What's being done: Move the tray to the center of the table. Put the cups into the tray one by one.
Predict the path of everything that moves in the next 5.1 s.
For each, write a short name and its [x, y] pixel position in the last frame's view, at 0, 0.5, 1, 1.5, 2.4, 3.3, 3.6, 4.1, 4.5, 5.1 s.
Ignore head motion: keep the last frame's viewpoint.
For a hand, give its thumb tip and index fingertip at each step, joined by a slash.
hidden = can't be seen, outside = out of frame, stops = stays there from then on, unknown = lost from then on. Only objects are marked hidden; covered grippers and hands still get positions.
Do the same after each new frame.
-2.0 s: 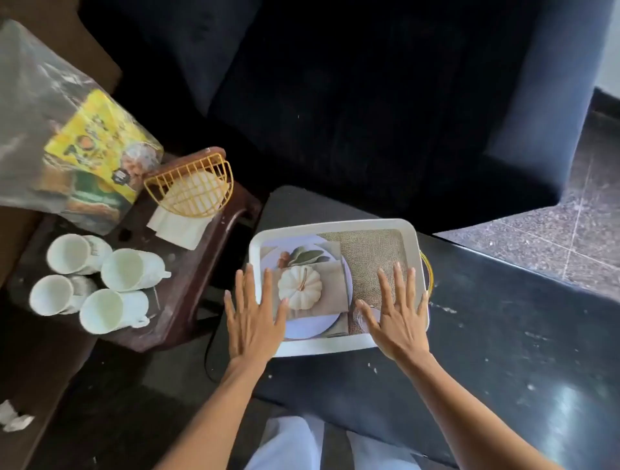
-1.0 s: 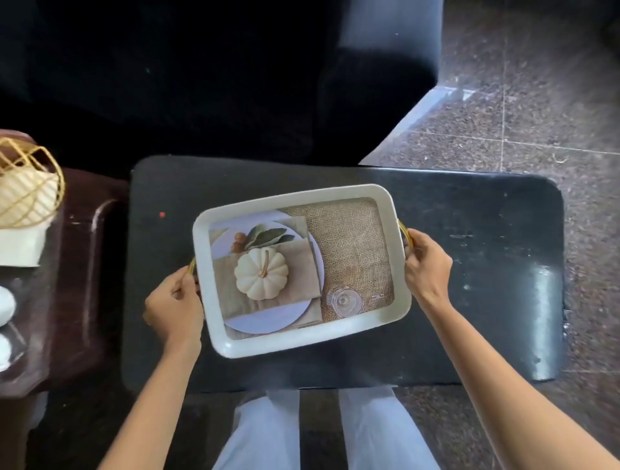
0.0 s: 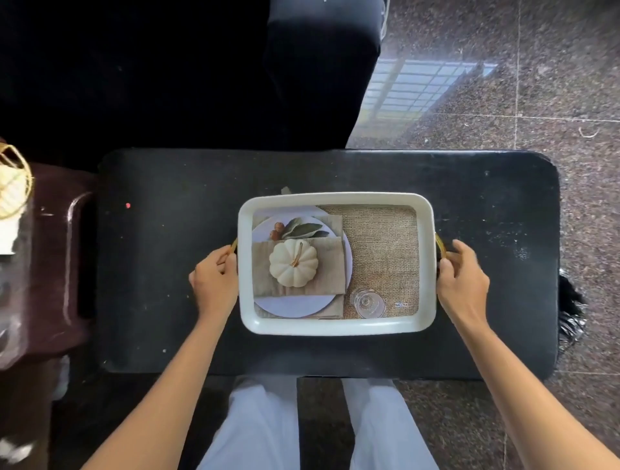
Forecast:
white tray with gold handles: [337, 264] [365, 251] stops
white cup: outside outside outside outside [46, 347] [269, 305] [269, 307] [260, 309] stops
left hand: [229, 257]/[232, 247] [221, 300]/[191, 273] [42, 377]/[2, 362] outside outside [243, 312]/[250, 310] [245, 314]/[251, 311] [170, 332]/[158, 305] outside outside
right hand: [447, 263]/[451, 244] [276, 300]/[295, 247] [107, 363]/[118, 302] outside [66, 358]/[52, 356] [291, 313]/[289, 305] [290, 316]/[288, 309] [233, 324]/[245, 288] [32, 354]/[38, 293] outside

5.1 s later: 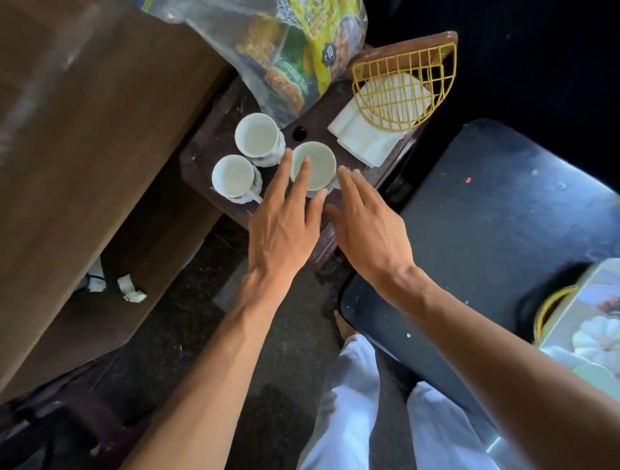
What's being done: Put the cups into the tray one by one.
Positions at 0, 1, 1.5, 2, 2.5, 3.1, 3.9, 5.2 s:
white cup: [314, 168] [493, 278] outside [598, 333] stops
small white patterned cup: [236, 179] [236, 179] [236, 179] [236, 179] [236, 179] [236, 179] [236, 179] outside
left hand: [319, 191]/[304, 160] [466, 273]/[475, 257] [618, 331]/outside [590, 327]/[606, 323] [592, 329]/[591, 317] [374, 256]/[350, 212] [235, 181]/[212, 150] [606, 386]/[616, 377]
right hand: [332, 204]/[345, 168] [536, 309]/[531, 295] outside outside outside [412, 283]/[434, 226] [252, 224]/[260, 192] outside

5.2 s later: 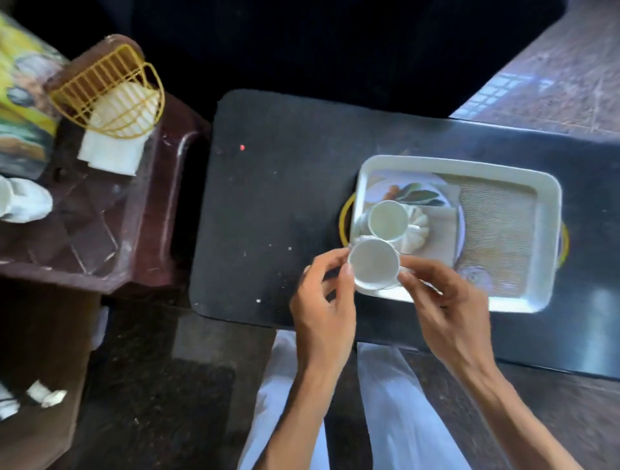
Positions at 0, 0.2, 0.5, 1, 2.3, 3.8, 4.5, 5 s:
small white patterned cup: [374, 264] [434, 272] [452, 268] [431, 273] hidden [434, 275] stops
small white patterned cup: [22, 200] [22, 200] [22, 200] [22, 200] [22, 200] [203, 236] [455, 208] [447, 229]
left hand: [343, 265]/[348, 253] [400, 267]/[406, 256] [380, 268]/[388, 262] [361, 270]/[373, 262] [28, 228]/outside [160, 239]/[166, 225] [387, 203]/[402, 193] [372, 205]/[383, 196]
right hand: [401, 275]/[398, 264] [463, 285]/[461, 275] [481, 281]/[481, 272] [455, 284]/[453, 275] [105, 256]/[110, 196] [225, 237]/[213, 230] [486, 214]/[487, 209] [474, 236]/[473, 230]

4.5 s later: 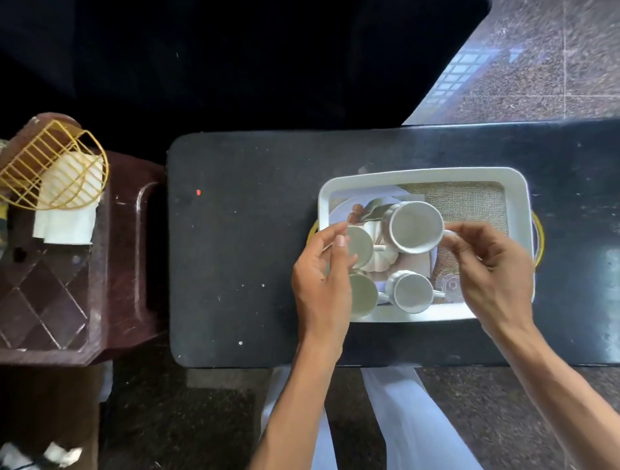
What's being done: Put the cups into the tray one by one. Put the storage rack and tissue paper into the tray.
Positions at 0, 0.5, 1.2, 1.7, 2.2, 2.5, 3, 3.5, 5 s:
small white patterned cup: [414, 227] [417, 242] [408, 249] stops
gold wire rack with wooden base: [53, 163] [53, 163] [53, 163] [53, 163] [53, 163] [53, 163] [12, 147] [245, 258] [500, 252]
left hand: [338, 240]/[351, 227] [325, 241]/[336, 230] [304, 255]/[313, 243] [147, 281]/[147, 259] [72, 222]/[18, 171] [93, 199]/[37, 128] [41, 182]/outside [251, 286]/[227, 234] [512, 233]/[487, 219]
right hand: [444, 232]/[443, 228] [444, 247]/[441, 241] [447, 272]/[434, 246] [275, 269]/[273, 244] [85, 271]/[102, 206] [82, 260]/[102, 200] [105, 215]/[126, 178] [259, 293]/[259, 260] [553, 240]/[525, 244]

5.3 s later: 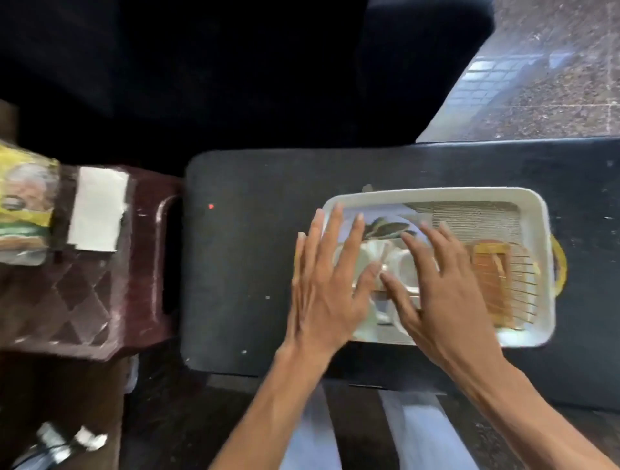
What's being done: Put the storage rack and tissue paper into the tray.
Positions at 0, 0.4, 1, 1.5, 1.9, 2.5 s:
white tissue paper: [98, 208] [98, 208] [98, 208] [91, 216] [148, 263] [351, 242]
left hand: [375, 262]/[357, 216] [168, 257]/[146, 224] [103, 228]/[95, 216] [92, 229]/[77, 214] [148, 279]/[137, 257] [325, 270]/[353, 262]
right hand: [389, 270]/[410, 236] [191, 282]/[222, 225] [104, 266]/[130, 214] [108, 245]/[139, 212] [160, 258]/[163, 243] [357, 282]/[355, 263]

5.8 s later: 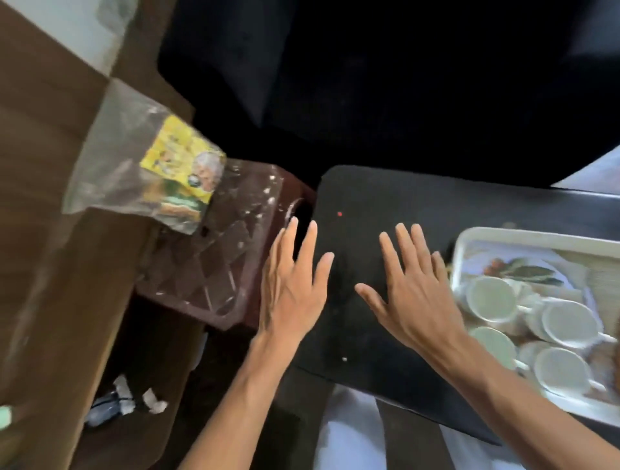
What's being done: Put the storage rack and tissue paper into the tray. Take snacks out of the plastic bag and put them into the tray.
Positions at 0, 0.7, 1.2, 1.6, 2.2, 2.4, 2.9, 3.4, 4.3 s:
clear zip bag of snacks: [147, 160] [135, 155] [27, 153] hidden hidden hidden hidden hidden hidden
left hand: [325, 256]/[309, 226] [98, 163]/[100, 168] [152, 259]/[134, 265] unknown
right hand: [364, 284]/[394, 234] [179, 239]/[199, 177] [79, 166]/[157, 204] unknown

